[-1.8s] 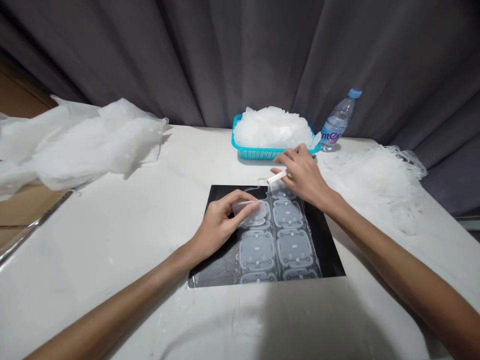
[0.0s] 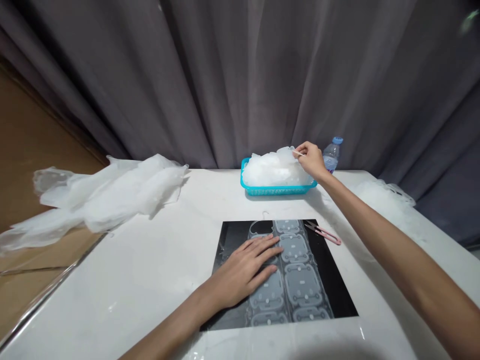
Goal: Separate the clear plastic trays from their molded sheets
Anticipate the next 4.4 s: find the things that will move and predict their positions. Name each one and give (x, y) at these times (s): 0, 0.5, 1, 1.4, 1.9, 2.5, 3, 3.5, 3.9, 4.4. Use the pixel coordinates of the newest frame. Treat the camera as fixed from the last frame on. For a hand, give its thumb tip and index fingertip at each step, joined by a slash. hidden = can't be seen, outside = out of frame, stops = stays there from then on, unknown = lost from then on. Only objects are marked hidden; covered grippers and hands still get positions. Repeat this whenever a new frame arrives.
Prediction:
white flat craft tool: (300, 153) (309, 159) (321, 229) (315, 226) (312, 235) (312, 236) (317, 231) (328, 226) (305, 231) (293, 239)
left hand: (276, 270)/(286, 252) (275, 269)/(283, 246) (287, 241)/(286, 226) (288, 240)/(284, 220) (289, 241)/(283, 221) (289, 241)/(285, 220) (291, 241)/(286, 219) (290, 240)/(286, 218) stops
right hand: (293, 152)/(295, 153) (303, 149)/(303, 156) (296, 232)/(299, 234) (294, 229)/(293, 231) (292, 233)/(289, 235) (295, 232)/(292, 236) (297, 232)/(293, 234) (306, 226)/(303, 229) (299, 224)/(292, 227) (286, 227)/(285, 225)

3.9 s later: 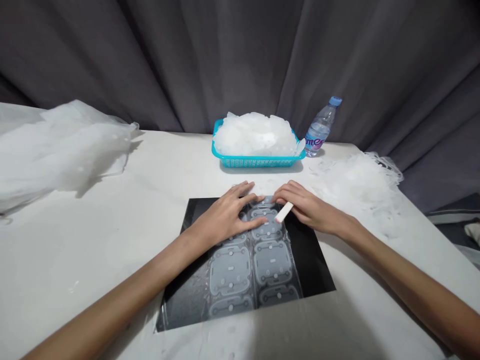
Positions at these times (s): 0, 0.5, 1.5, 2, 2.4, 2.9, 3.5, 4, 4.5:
white flat craft tool: (285, 211) (271, 219) (273, 222) (277, 234) (285, 204) (286, 209) (293, 206) (285, 217) (293, 201)
clear plastic tray: (265, 202) (265, 202) (257, 202) (256, 200) (260, 195) (256, 193) (258, 189) (257, 194) (260, 189)
left hand: (267, 222)/(263, 197) (267, 221)/(260, 196) (267, 221)/(255, 179) (264, 200)/(256, 218) (266, 203)/(265, 202) (269, 205)/(265, 205) (272, 206)/(264, 208) (273, 205)/(256, 217) (269, 203)/(265, 204)
right hand: (279, 204)/(270, 207) (263, 207)/(263, 204) (267, 202)/(266, 205) (268, 209)/(264, 211) (271, 210)/(266, 202) (267, 213)/(264, 192) (275, 207)/(277, 210) (273, 206)/(279, 210) (276, 202)/(282, 206)

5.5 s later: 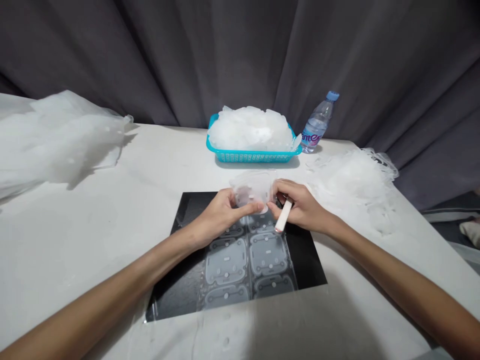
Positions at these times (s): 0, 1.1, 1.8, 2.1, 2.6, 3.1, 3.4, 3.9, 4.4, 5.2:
white flat craft tool: (284, 215) (277, 223) (275, 220) (274, 221) (271, 228) (274, 225) (272, 230) (277, 212) (278, 223) (280, 225)
left hand: (269, 207)/(263, 207) (256, 194)/(256, 199) (259, 205)/(256, 196) (259, 209)/(258, 197) (260, 208)/(257, 203) (260, 211)/(255, 209) (255, 214)/(253, 211) (260, 206)/(260, 205) (256, 195)/(254, 210) (252, 203)/(257, 212)
right hand: (269, 206)/(275, 206) (270, 202)/(265, 205) (266, 204)/(253, 197) (268, 202)/(260, 202) (267, 204)/(253, 202) (263, 204)/(261, 204) (263, 207)/(260, 210) (266, 194)/(267, 194) (263, 207)/(260, 201) (266, 206)/(263, 203)

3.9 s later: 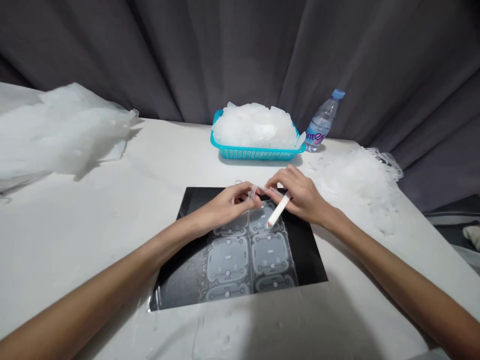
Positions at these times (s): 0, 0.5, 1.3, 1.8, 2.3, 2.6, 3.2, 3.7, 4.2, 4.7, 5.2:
white flat craft tool: (280, 209) (281, 219) (282, 221) (277, 216) (279, 191) (311, 156) (288, 200) (272, 191) (274, 195) (287, 197) (288, 207)
clear plastic tray: (256, 192) (258, 194) (259, 194) (255, 190) (266, 190) (290, 172) (246, 212) (250, 206) (251, 208) (254, 212) (256, 210)
left hand: (263, 202)/(263, 201) (260, 190)/(257, 206) (255, 199)/(260, 208) (259, 193)/(260, 210) (257, 191)/(249, 217) (253, 185)/(249, 208) (261, 198)/(255, 187) (261, 202)/(247, 185) (261, 203)/(258, 199) (271, 203)/(265, 201) (271, 202)/(267, 204)
right hand: (270, 190)/(270, 190) (266, 203)/(264, 197) (269, 202)/(266, 199) (266, 198)/(260, 190) (273, 179)/(269, 184) (299, 156)/(300, 166) (270, 181)/(267, 184) (261, 195)/(264, 200) (264, 197)/(265, 199) (271, 198)/(272, 202) (274, 210)/(267, 199)

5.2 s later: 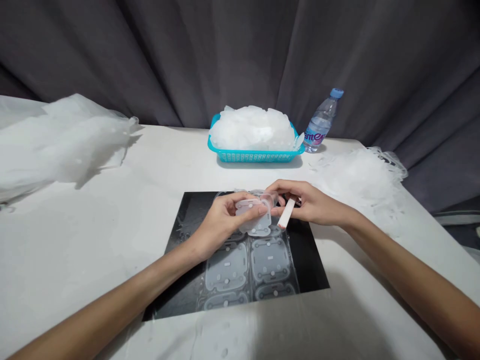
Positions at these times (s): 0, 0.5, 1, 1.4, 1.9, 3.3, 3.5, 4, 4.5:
white flat craft tool: (287, 212) (300, 213) (297, 227) (293, 226) (288, 203) (361, 151) (383, 148) (321, 152) (283, 183)
clear plastic tray: (253, 215) (257, 224) (259, 227) (259, 228) (259, 251) (338, 148) (356, 153) hidden hidden
clear molded plastic sheet: (249, 263) (250, 264) (251, 264) (251, 263) (249, 261) (241, 270) stops
left hand: (269, 207)/(265, 208) (274, 222)/(274, 220) (273, 229)/(270, 232) (274, 232)/(272, 233) (278, 249)/(272, 253) (263, 251)/(265, 208) (260, 250)/(263, 208) (249, 243)/(254, 205) (250, 241)/(254, 207)
right hand: (272, 215)/(264, 204) (284, 223)/(275, 219) (277, 223)/(276, 224) (276, 222)/(274, 222) (278, 190)/(278, 191) (345, 149)/(344, 142) (375, 148)/(371, 149) (321, 155)/(319, 151) (291, 183)/(287, 185)

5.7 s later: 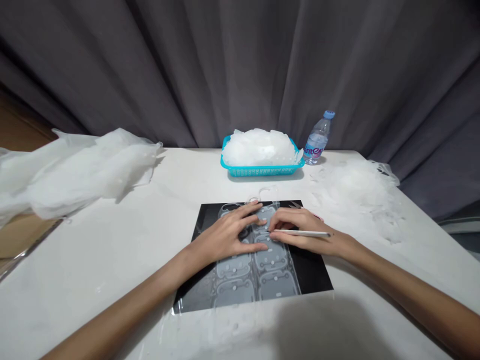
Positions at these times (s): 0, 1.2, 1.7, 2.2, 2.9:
white flat craft tool: (301, 233) (277, 221) (277, 221) (277, 221) hidden
turquoise basket of plastic trays: (262, 154) (256, 155) (253, 155) (254, 161) outside
left hand: (266, 251)/(265, 225) (219, 138)/(217, 139) (220, 136)/(220, 137) (201, 135)/(206, 148) (342, 172)/(340, 195)
right hand: (273, 234)/(272, 235) (297, 152)/(292, 150) (284, 156)/(286, 152) (315, 172)/(305, 164) outside

